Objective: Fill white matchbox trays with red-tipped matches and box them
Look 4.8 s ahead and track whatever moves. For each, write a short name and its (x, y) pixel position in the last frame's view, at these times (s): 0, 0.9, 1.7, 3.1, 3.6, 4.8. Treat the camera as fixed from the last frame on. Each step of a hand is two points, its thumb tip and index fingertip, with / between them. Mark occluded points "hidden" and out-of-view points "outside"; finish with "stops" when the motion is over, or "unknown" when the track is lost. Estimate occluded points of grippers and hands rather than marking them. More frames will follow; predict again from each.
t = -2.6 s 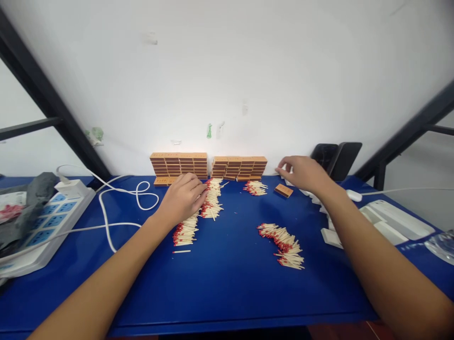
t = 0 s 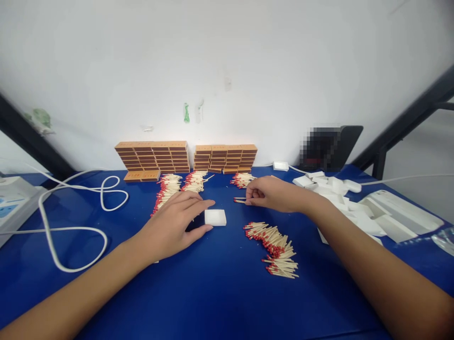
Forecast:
red-tipped match: (240, 201) (239, 199) (252, 192) (227, 211) (215, 223) (216, 221)
right hand: (249, 203)/(251, 205) (238, 200)/(243, 199) (252, 186)/(255, 189) (235, 210)/(238, 215) (225, 216)/(225, 220) (249, 188)/(249, 190)

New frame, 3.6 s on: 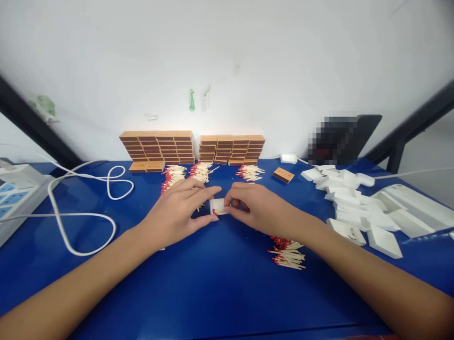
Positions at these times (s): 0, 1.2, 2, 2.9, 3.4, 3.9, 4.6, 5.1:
red-tipped match: hidden (251, 182) (257, 181) (254, 186) (231, 193) (220, 208) hidden hidden
right hand: (231, 206)/(230, 210) (255, 179)/(255, 181) (262, 180)/(262, 181) (257, 185)/(261, 186) (236, 191)/(242, 196) (228, 205)/(228, 208) (258, 180)/(260, 181) (257, 181)/(261, 184)

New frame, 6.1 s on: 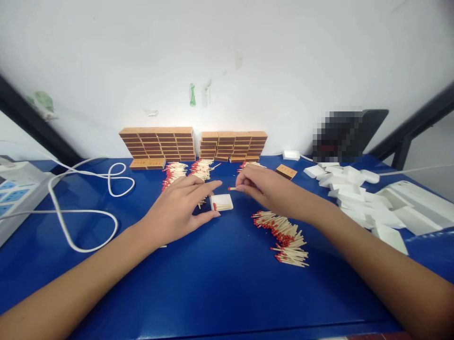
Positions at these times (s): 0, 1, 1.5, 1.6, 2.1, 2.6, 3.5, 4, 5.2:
red-tipped match: hidden hidden (250, 175) (250, 176) (222, 201) hidden hidden hidden hidden
red-tipped match: hidden hidden hidden hidden hidden hidden hidden (251, 176) (232, 189)
right hand: (238, 186)/(241, 191) (255, 175)/(256, 179) (253, 174)/(254, 177) (253, 175)/(254, 178) (227, 196)/(227, 200) (249, 173)/(248, 175) (253, 175)/(256, 178) (254, 177)/(255, 178) (233, 187)/(238, 191)

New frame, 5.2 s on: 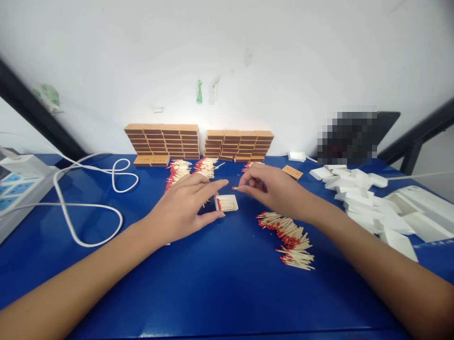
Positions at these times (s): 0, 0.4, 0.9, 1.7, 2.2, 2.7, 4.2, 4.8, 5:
red-tipped match: (237, 188) (225, 203) hidden hidden hidden hidden hidden hidden hidden
red-tipped match: hidden hidden (256, 177) (242, 184) (227, 201) hidden hidden hidden hidden
red-tipped match: hidden hidden hidden hidden hidden (257, 174) (226, 199) hidden hidden
right hand: (239, 186)/(243, 191) (231, 202)/(231, 206) (260, 178)/(264, 183) (247, 181)/(251, 186) (238, 193)/(239, 197) (264, 175)/(265, 179) (237, 193)/(239, 197) (246, 180)/(250, 184) (262, 172)/(263, 174)

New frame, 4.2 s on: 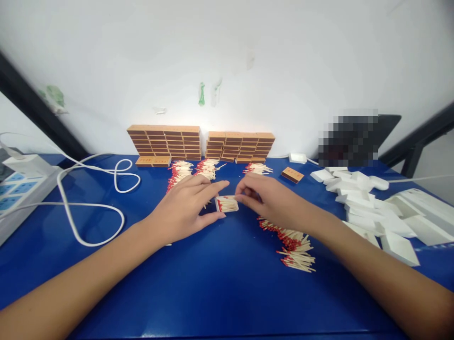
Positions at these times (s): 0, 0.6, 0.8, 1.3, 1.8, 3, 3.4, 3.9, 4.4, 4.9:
red-tipped match: hidden hidden hidden hidden (254, 175) (251, 178) (226, 202) hidden hidden hidden
red-tipped match: hidden hidden hidden hidden hidden hidden hidden (257, 174) (254, 178) (225, 203)
right hand: (238, 195)/(240, 199) (247, 182)/(251, 185) (263, 174)/(264, 176) (264, 176)/(265, 180) (259, 174)/(257, 177) (254, 177)/(256, 181) (233, 201)/(231, 205) (264, 173)/(263, 175) (257, 177)/(260, 180) (232, 204)/(232, 206)

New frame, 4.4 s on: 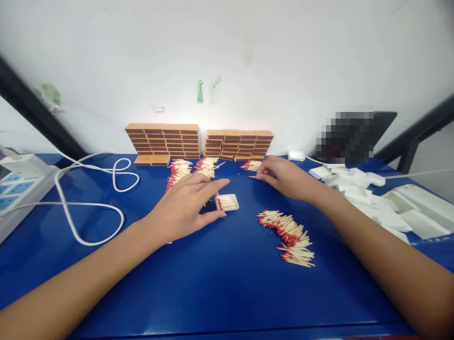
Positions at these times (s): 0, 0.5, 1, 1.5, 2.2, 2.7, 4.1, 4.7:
red-tipped match: (253, 177) (225, 201) hidden hidden hidden hidden hidden hidden
red-tipped match: hidden hidden hidden (251, 172) (237, 184) (227, 199) hidden hidden
red-tipped match: hidden hidden hidden hidden hidden hidden (251, 173) (235, 186)
right hand: (257, 175)/(259, 178) (231, 202)/(232, 204) (258, 172)/(256, 174) (257, 172)/(254, 172) (244, 182)/(245, 186) (235, 192)/(236, 195) (256, 173)/(256, 175) (243, 183)/(243, 187)

